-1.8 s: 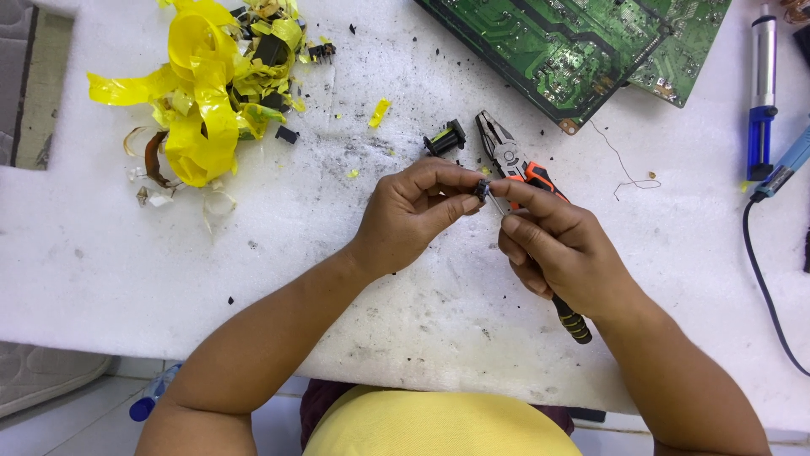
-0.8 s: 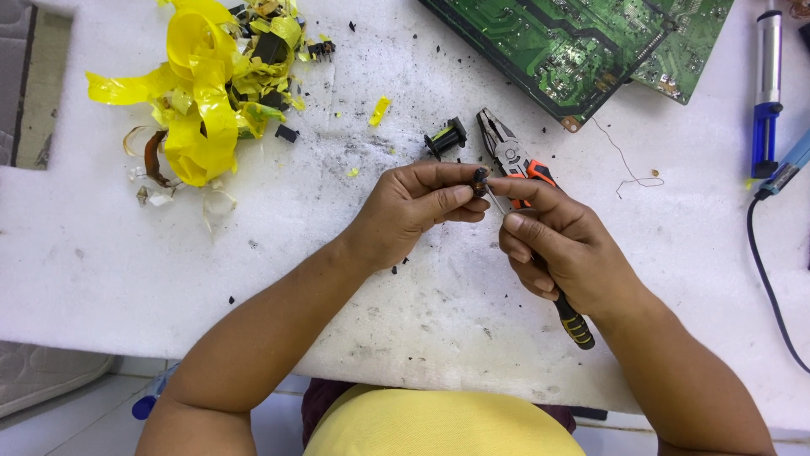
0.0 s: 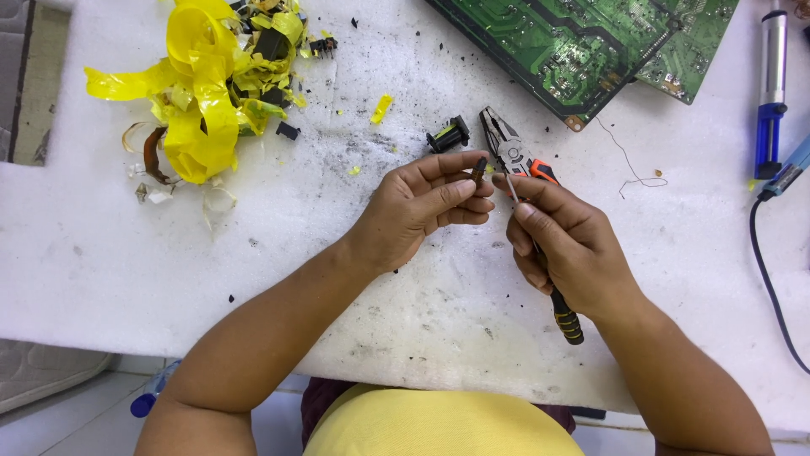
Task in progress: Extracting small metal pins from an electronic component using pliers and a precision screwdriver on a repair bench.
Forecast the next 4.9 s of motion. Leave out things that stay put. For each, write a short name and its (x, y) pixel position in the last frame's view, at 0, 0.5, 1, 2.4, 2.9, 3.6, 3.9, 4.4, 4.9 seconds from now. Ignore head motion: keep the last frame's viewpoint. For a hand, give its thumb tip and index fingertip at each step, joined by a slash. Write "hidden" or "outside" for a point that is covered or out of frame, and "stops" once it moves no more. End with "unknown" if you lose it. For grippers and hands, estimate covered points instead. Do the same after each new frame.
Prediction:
small black inductor with copper coil: (478, 172) (481, 175) (482, 177) (485, 180) (483, 181) (484, 192) (483, 192) stops
left hand: (470, 188)/(484, 158) (471, 188)/(487, 166) (466, 188)/(486, 167) (465, 186)/(485, 169) (467, 189)/(480, 160) (474, 206)/(489, 172) (471, 201)/(488, 171) (472, 202)/(488, 176) (473, 200)/(486, 179)
right hand: (525, 211)/(497, 181) (519, 213)/(506, 170) (526, 210)/(502, 166) (511, 226)/(494, 181) (510, 226)/(488, 182) (516, 235)/(502, 188) (514, 237)/(498, 189) (513, 236)/(493, 196) (514, 225)/(488, 197)

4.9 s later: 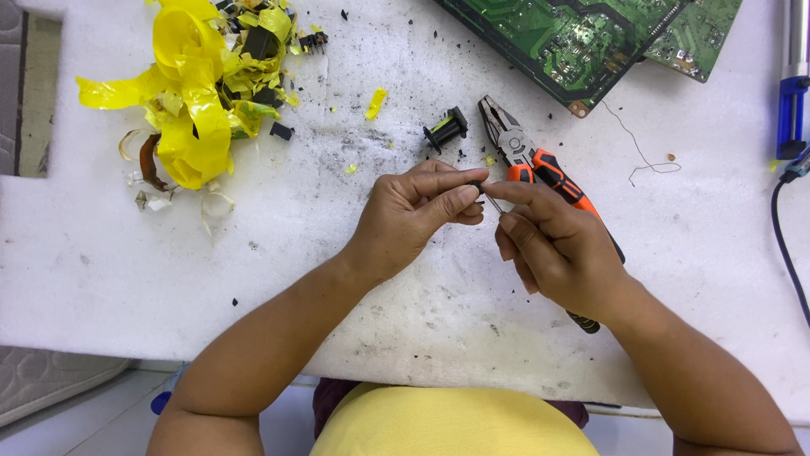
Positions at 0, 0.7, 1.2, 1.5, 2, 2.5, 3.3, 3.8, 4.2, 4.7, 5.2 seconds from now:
right hand: (516, 220)/(488, 191) (515, 228)/(486, 194) (513, 233)/(486, 197) (507, 225)/(482, 200) (515, 219)/(487, 194) (516, 231)/(492, 184) (515, 232)/(491, 196) (511, 233)/(486, 197) (512, 238)/(484, 204) (509, 231)/(481, 202) (519, 219)/(488, 176)

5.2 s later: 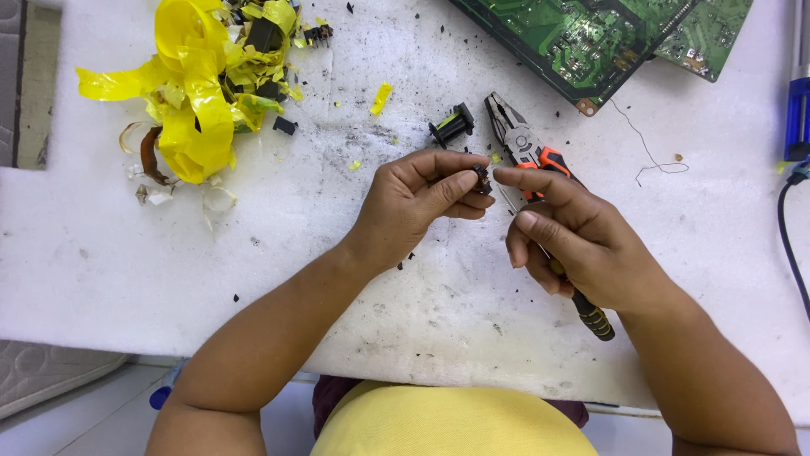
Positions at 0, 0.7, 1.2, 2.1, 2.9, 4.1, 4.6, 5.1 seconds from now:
black and yellow precision screwdriver: (553, 262) (546, 263) (543, 260) (531, 268) stops
left hand: (471, 180)/(487, 161) (474, 182)/(478, 170) (473, 182)/(483, 158) (480, 187)/(476, 164) (485, 191)/(478, 176) (484, 191)/(475, 187) (485, 190)/(475, 190) (486, 191)/(478, 179)

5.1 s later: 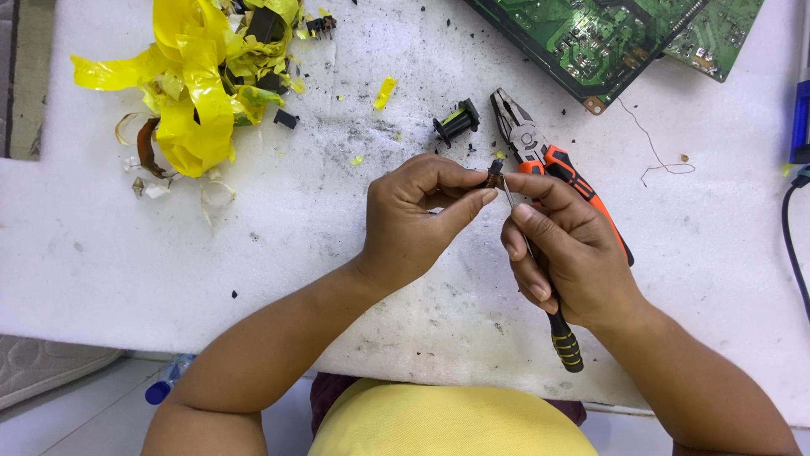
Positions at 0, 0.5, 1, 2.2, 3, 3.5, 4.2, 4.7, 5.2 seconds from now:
black and yellow precision screwdriver: (539, 272) (543, 273) (544, 256) (538, 257) (541, 255) (544, 260) stops
left hand: (491, 191)/(483, 178) (482, 188)/(481, 169) (476, 183)/(482, 162) (493, 191)/(482, 174) (472, 170)/(483, 161) (472, 163)/(486, 178) (477, 170)/(481, 182) (487, 191)/(493, 163) (481, 180)/(488, 167)
right hand: (521, 211)/(503, 184) (525, 208)/(503, 184) (534, 202)/(517, 154) (525, 202)/(507, 166) (521, 205)/(508, 152) (522, 206)/(507, 181) stops

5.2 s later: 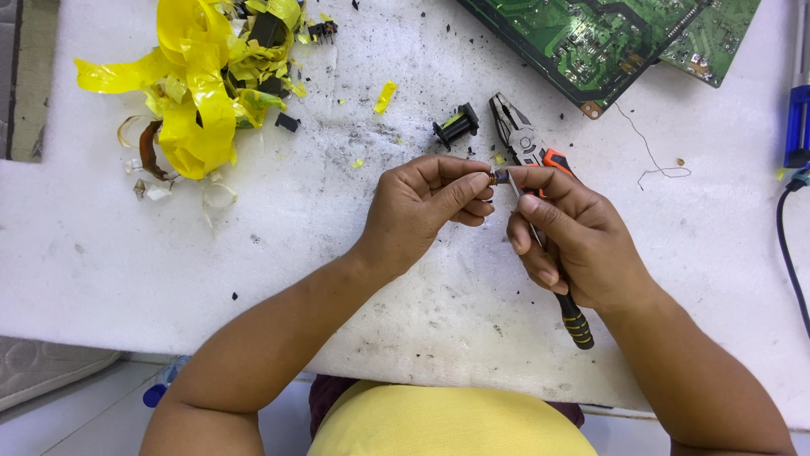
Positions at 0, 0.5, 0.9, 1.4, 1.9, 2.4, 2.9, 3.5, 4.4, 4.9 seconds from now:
left hand: (481, 183)/(488, 170) (480, 181)/(491, 171) (479, 179)/(487, 174) (481, 183)/(485, 175) (482, 186)/(488, 158) (483, 189)/(488, 156) (490, 197)/(493, 169) (493, 198)/(490, 166) (495, 202)/(493, 175) (495, 204)/(497, 164)
right hand: (526, 201)/(508, 184) (517, 216)/(494, 174) (514, 221)/(489, 176) (516, 217)/(490, 185) (515, 210)/(501, 157) (514, 211)/(497, 171) (523, 212)/(505, 167) (518, 215)/(508, 162) stops

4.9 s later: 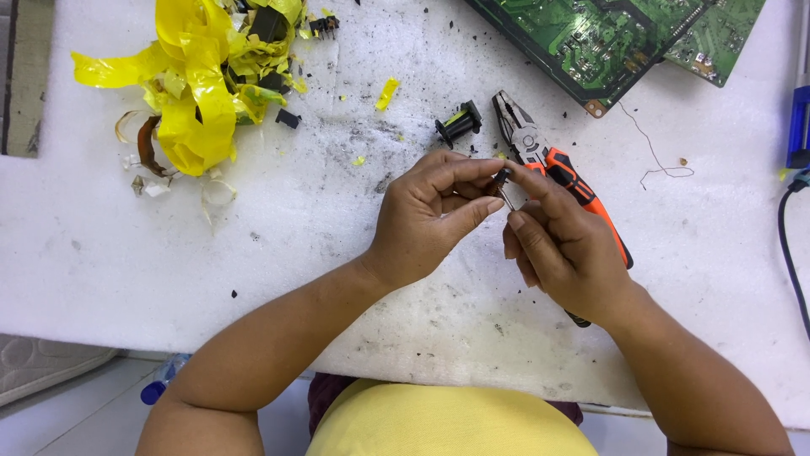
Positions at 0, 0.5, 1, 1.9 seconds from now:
right hand: (521, 219)/(508, 165) (520, 221)/(503, 168) (525, 223)/(515, 167) (525, 225)/(505, 185)

